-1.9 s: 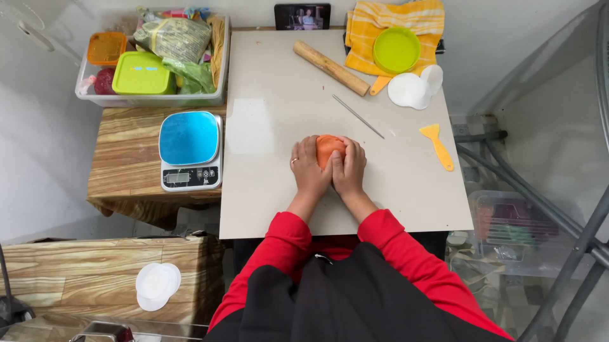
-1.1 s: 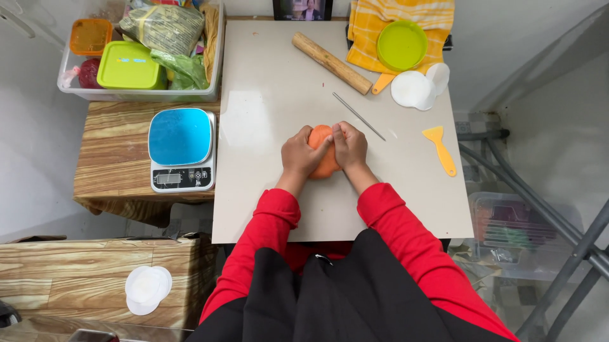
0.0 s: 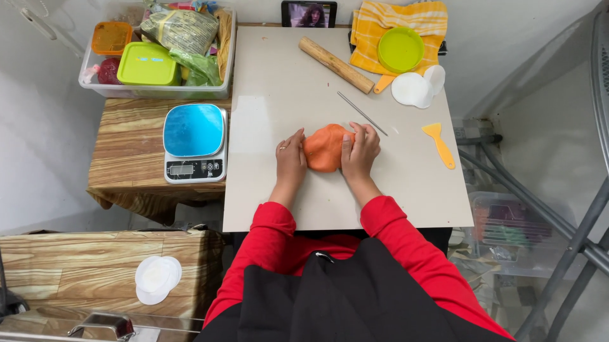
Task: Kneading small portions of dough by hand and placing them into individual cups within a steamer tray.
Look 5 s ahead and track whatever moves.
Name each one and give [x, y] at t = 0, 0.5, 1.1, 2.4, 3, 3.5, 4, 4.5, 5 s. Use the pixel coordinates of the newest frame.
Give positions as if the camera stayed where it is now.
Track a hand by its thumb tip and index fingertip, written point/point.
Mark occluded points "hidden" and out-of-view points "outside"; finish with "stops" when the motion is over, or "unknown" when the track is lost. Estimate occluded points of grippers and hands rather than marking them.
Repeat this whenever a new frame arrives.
orange dough lump: [327, 148] [330, 142] [332, 144] [351, 144] [348, 162] [350, 159] [348, 155] [339, 146] [334, 147]
left hand: [299, 147]/[302, 131] [301, 142]/[302, 131] [309, 141]/[305, 134] [340, 144]/[329, 126] [351, 160]/[341, 169] [370, 151]/[364, 154] [354, 135]/[352, 132] [335, 118]/[341, 106] [331, 148]/[321, 132]
right hand: [350, 135]/[352, 124] [311, 128]/[314, 121] [315, 124]/[326, 129] [344, 118]/[344, 131] [360, 151]/[357, 166] [376, 157]/[368, 153] [367, 139]/[363, 124] [343, 114]/[340, 109] [340, 116]/[335, 117]

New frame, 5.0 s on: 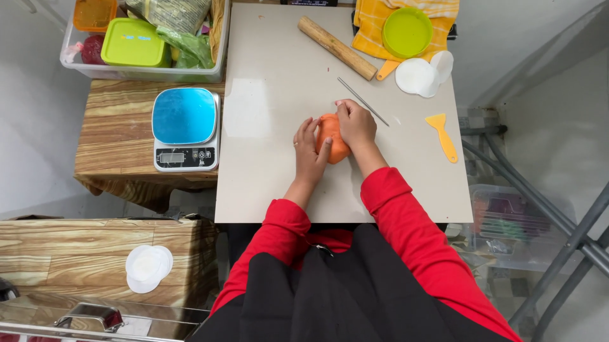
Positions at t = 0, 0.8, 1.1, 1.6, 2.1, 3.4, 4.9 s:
left hand: [329, 140]/[320, 123] [333, 146]/[327, 148] [325, 143]/[323, 147] [318, 140]/[319, 148] [312, 136]/[313, 145] [309, 132]/[311, 148] [310, 132]/[307, 134]
right hand: [341, 106]/[335, 107] [347, 110]/[340, 109] [349, 111]/[342, 111] [350, 110]/[342, 110] [352, 111]/[349, 104] [313, 120]/[318, 119] [314, 117]/[318, 118]

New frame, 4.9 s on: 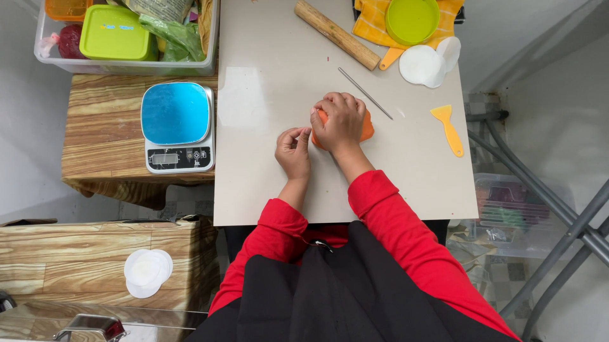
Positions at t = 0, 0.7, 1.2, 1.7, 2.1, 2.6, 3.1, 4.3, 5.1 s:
orange dough lump: [343, 126] [342, 126] [342, 126] [343, 123] [337, 118] [342, 127] [349, 167] [342, 133] [342, 137]
left hand: [310, 128]/[307, 130] [312, 129]/[305, 138] [308, 127]/[305, 141] [302, 129]/[306, 148] [301, 128]/[305, 149] [296, 130]/[301, 151] stops
right hand: [314, 111]/[318, 112] [315, 110]/[318, 111] [315, 109]/[318, 110] [314, 108]/[318, 109] [309, 98]/[315, 104] [318, 120]/[320, 111] [345, 163]/[347, 153] [338, 104]/[347, 119] [342, 110]/[350, 126]

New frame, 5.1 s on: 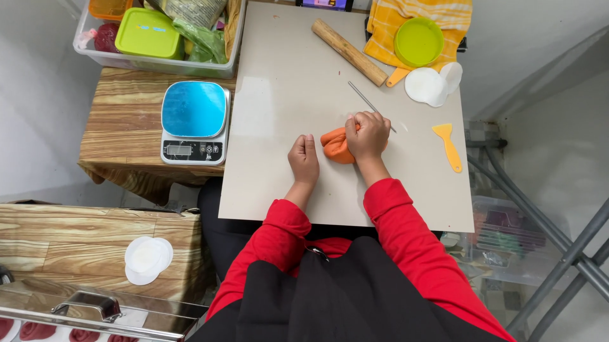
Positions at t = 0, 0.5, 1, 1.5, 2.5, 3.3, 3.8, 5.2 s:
orange dough lump: [348, 143] [349, 141] [348, 140] [348, 139] [349, 138] [349, 136] [349, 135] [348, 129]
left hand: [308, 136]/[312, 154] [313, 137]/[313, 156] [306, 137]/[310, 152] [315, 141]/[315, 158] [364, 199]/[355, 210] [332, 188]/[344, 175] [339, 181]/[340, 184] [329, 187]/[340, 180]
right hand: [350, 119]/[357, 134] [349, 114]/[354, 129] [349, 113]/[354, 128] [348, 110]/[353, 126] [348, 109]/[353, 125] [347, 105]/[351, 122] [345, 104]/[351, 120] [337, 108]/[345, 115]

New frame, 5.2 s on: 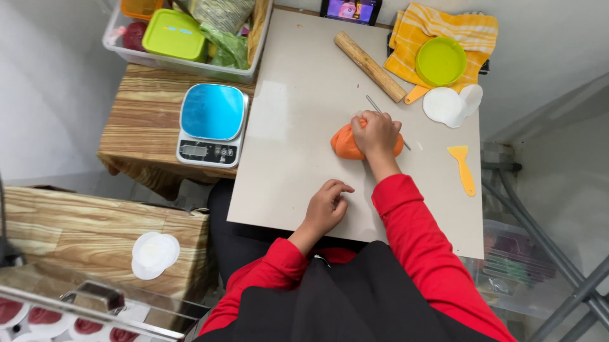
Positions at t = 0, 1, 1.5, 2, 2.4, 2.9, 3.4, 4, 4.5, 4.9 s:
orange dough lump: [364, 142] [368, 175] [364, 146] [363, 148] [364, 149] [365, 149] [365, 148] [365, 149] [365, 156] [378, 181]
right hand: [354, 120]/[362, 128] [360, 169]/[368, 155] [355, 120]/[360, 139] [359, 122]/[362, 141] [361, 122]/[363, 140] [361, 123]/[363, 139] [362, 123]/[363, 138] [362, 126]/[367, 141] [368, 140]/[373, 148] [377, 173]/[385, 181]

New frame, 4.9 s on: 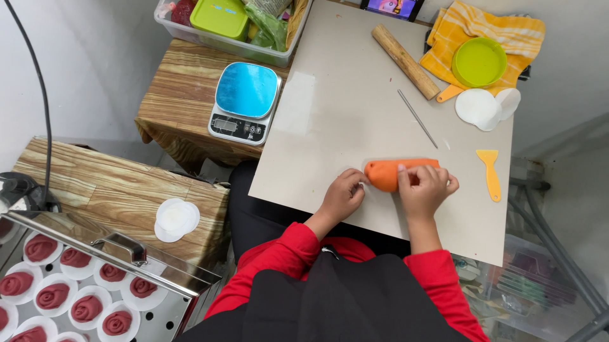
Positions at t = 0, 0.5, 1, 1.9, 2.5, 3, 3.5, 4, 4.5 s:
orange dough lump: [401, 175] [403, 178] [403, 171] [381, 151] [383, 148] [384, 153] [384, 152] [375, 135] [376, 136]
left hand: [359, 186]/[369, 184] [359, 184]/[365, 185] [356, 187]/[365, 178] [358, 184]/[363, 180] [358, 185]/[367, 183] [356, 186]/[365, 181] [329, 189]/[332, 177] [326, 192]/[322, 172] [332, 193]/[323, 170]
right hand: [401, 166]/[408, 175] [369, 172]/[376, 165] [379, 151]/[387, 166] [358, 143]/[373, 127] [356, 137]/[375, 127] [362, 139]/[380, 143] [371, 137]/[382, 139] [363, 110]/[367, 123] [365, 111]/[370, 125]

